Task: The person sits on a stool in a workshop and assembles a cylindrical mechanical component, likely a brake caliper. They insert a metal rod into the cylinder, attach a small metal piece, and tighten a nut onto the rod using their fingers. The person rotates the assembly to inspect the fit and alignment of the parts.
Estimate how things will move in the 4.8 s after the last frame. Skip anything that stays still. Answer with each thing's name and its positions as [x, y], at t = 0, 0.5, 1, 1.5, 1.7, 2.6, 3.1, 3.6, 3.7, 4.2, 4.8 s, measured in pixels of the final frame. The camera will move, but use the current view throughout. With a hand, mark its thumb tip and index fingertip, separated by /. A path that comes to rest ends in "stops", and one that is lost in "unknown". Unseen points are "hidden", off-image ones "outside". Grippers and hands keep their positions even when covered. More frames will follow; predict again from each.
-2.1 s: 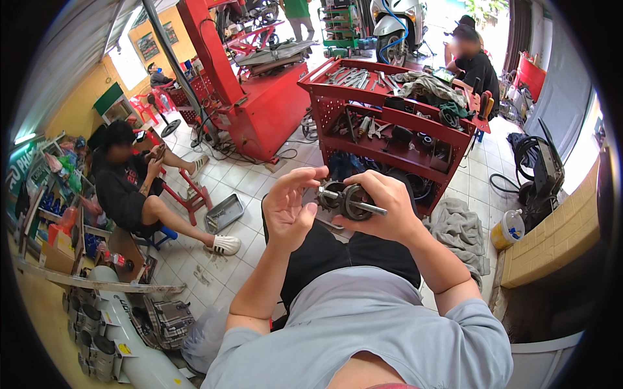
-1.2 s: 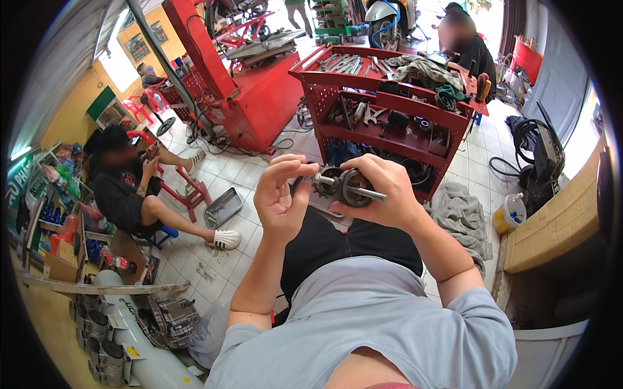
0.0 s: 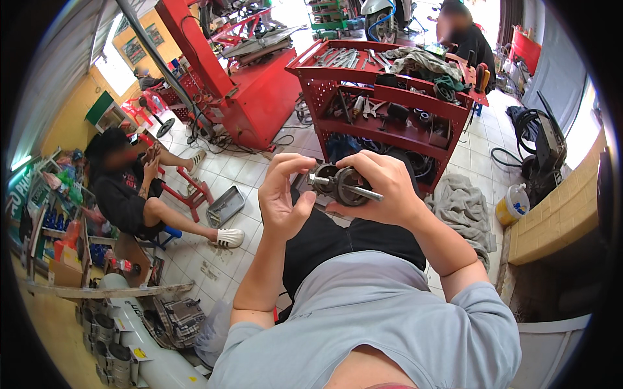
cylindrical metal puller with threaded rod and side bolts: [345, 185] [343, 186] [343, 184] [343, 184] [342, 183] [342, 185] [343, 179] [343, 184] [344, 183] [335, 194] [332, 196]
left hand: [318, 187]/[308, 171] [316, 185]/[310, 166] [318, 190]/[307, 166] [318, 185]/[308, 164] [317, 183]/[309, 163] [305, 182]/[306, 164] [311, 174]/[311, 162] [305, 179]/[305, 156] [305, 184]/[304, 155] [350, 206]/[321, 155] [354, 213]/[326, 164]
right hand: [334, 206]/[342, 167] [334, 207]/[343, 170] [334, 205]/[344, 169] [334, 204]/[344, 166] [334, 204]/[346, 167] [333, 206]/[345, 169] [332, 205]/[351, 173] [331, 209]/[349, 176] [332, 209]/[350, 176] [333, 211]/[339, 181] [336, 212]/[337, 180]

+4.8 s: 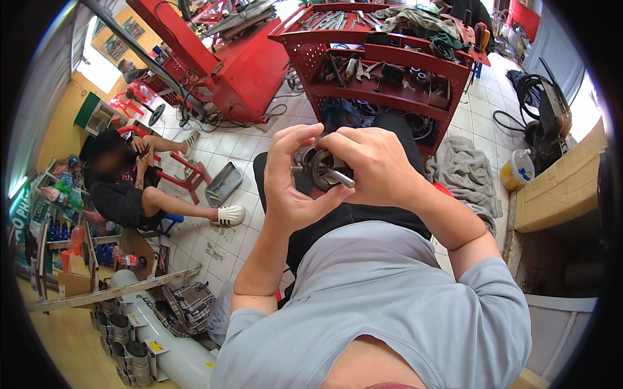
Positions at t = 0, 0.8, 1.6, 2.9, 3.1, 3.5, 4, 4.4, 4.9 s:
cylindrical metal puller with threaded rod and side bolts: [322, 166] [328, 160] [318, 151] [315, 172] [318, 165] [323, 169] [337, 181] [302, 158] [321, 162]
left hand: [348, 184]/[312, 130] [280, 161]/[278, 130] [286, 135]/[292, 124] [294, 134]/[320, 127] [295, 128]/[322, 125] [298, 131]/[325, 128] [320, 137]/[336, 137] [286, 132]/[317, 122] [293, 132]/[317, 131]
right hand: [330, 182]/[327, 147] [315, 182]/[326, 140] [326, 173]/[325, 128] [334, 211]/[307, 121] [335, 209]/[313, 115] [350, 193]/[327, 103] [348, 158]/[342, 145] [342, 171]/[325, 149] [340, 181]/[319, 170]

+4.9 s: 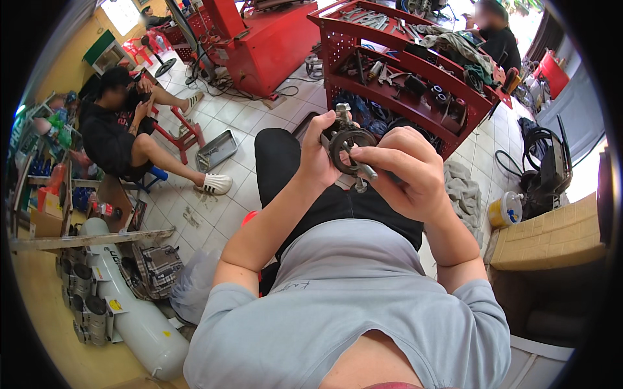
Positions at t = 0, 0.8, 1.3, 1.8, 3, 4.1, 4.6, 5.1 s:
cylindrical metal puller with threaded rod and side bolts: [349, 148] [361, 167] [361, 171] [361, 172] [355, 157] [321, 127] [325, 130] [324, 135]
left hand: [322, 112]/[346, 117] [339, 119]/[364, 125] [348, 127]/[360, 120] [347, 126]/[357, 117] [340, 123]/[357, 134] [294, 106]/[311, 101] [286, 106]/[296, 95] [289, 109]/[292, 89]
right hand: [367, 171]/[356, 155] [377, 139]/[363, 121] [376, 149]/[374, 139] [382, 149]/[372, 141] [373, 121]/[367, 128] [331, 163]/[330, 173] [340, 160]/[345, 155] [327, 167]/[334, 161]

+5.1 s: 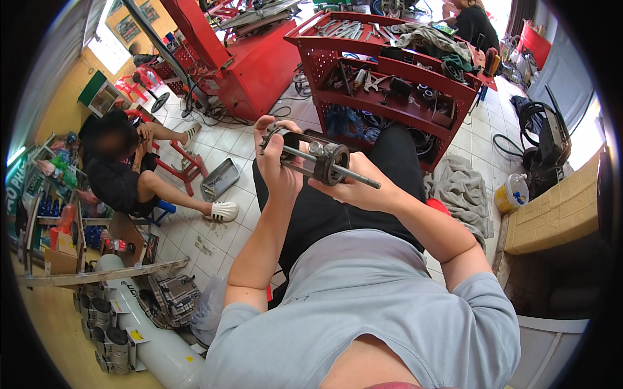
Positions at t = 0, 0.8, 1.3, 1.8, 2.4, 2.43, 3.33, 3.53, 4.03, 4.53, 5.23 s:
cylindrical metal puller with threaded rod and side bolts: [308, 156] [308, 159] [345, 130] [350, 135] [348, 143] [349, 141] [349, 138] [350, 138] [353, 133] [338, 151] [305, 164]
left hand: [271, 137]/[272, 117] [275, 133]/[274, 113] [310, 127]/[306, 114] [319, 134]/[322, 115] [326, 138]/[319, 135] [328, 134]/[319, 132] [318, 139]/[318, 126] [321, 141]/[319, 127] [322, 141]/[325, 120] [355, 172]/[350, 158] [313, 157]/[313, 158]
right hand: [316, 185]/[322, 178] [318, 199]/[324, 190] [334, 151]/[346, 124] [343, 153]/[355, 132] [343, 160]/[356, 143] [342, 160]/[356, 143] [346, 153]/[361, 127] [346, 152]/[357, 125] [348, 150]/[360, 124] [343, 162]/[361, 126] unknown

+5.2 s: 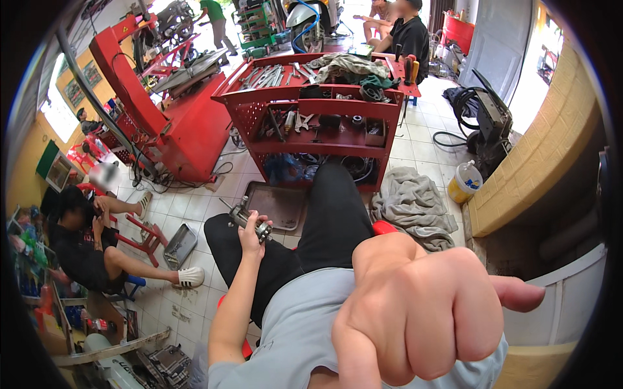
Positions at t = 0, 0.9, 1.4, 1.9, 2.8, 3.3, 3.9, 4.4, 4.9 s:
cylindrical metal puller with threaded rod and side bolts: [249, 221] [246, 181] [249, 185] [231, 178] [236, 177] [250, 177] [253, 169] [228, 181] [221, 178]
left hand: [254, 213]/[255, 213] [238, 165]/[245, 174] [241, 176]/[248, 183] [221, 173]/[234, 176] [224, 175]/[239, 170] [238, 181]/[253, 170] [241, 170]/[256, 160] [216, 179]/[230, 174] [210, 180]/[221, 170]
right hand: [549, 293]/[457, 314] [273, 169]/[283, 171] [298, 210]/[299, 210] [301, 229]/[302, 231] [291, 229]/[292, 227] [274, 213]/[277, 212] [275, 208]/[278, 208] [298, 220]/[297, 220] [299, 228]/[298, 229]

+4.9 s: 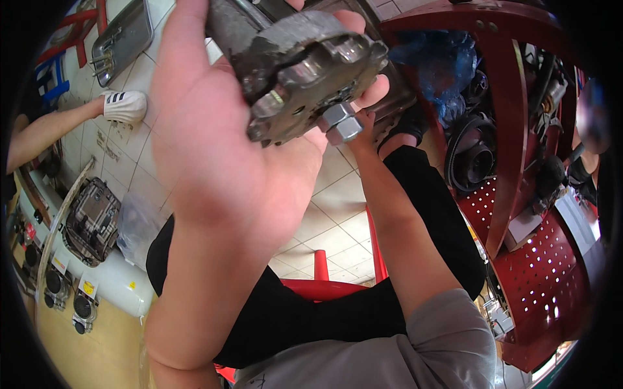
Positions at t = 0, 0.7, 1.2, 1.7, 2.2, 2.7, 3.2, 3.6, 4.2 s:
cylindrical metal puller with threaded rod and side bolts: [287, 49] [310, 57] [304, 54] [314, 55] [301, 43] [342, 41] [449, 184] [423, 308] [363, 372]
small metal nut: hidden hidden hidden hidden hidden hidden [481, 195] [442, 316] [402, 381]
left hand: [200, 11]/outside [198, 18]/outside [202, 15]/outside [212, 13]/outside [213, 14]/[342, 5] outside/[363, 12] [480, 220]/[481, 167] [435, 318]/[453, 296] [384, 375]/[391, 365]
right hand: [346, 116]/[345, 113] [341, 125]/[342, 124] [341, 125]/[340, 122] [341, 125]/[341, 125] [339, 127]/[341, 129] [341, 114]/[343, 112] [484, 205]/[482, 188] [444, 327]/[439, 318] [414, 384]/[414, 378]

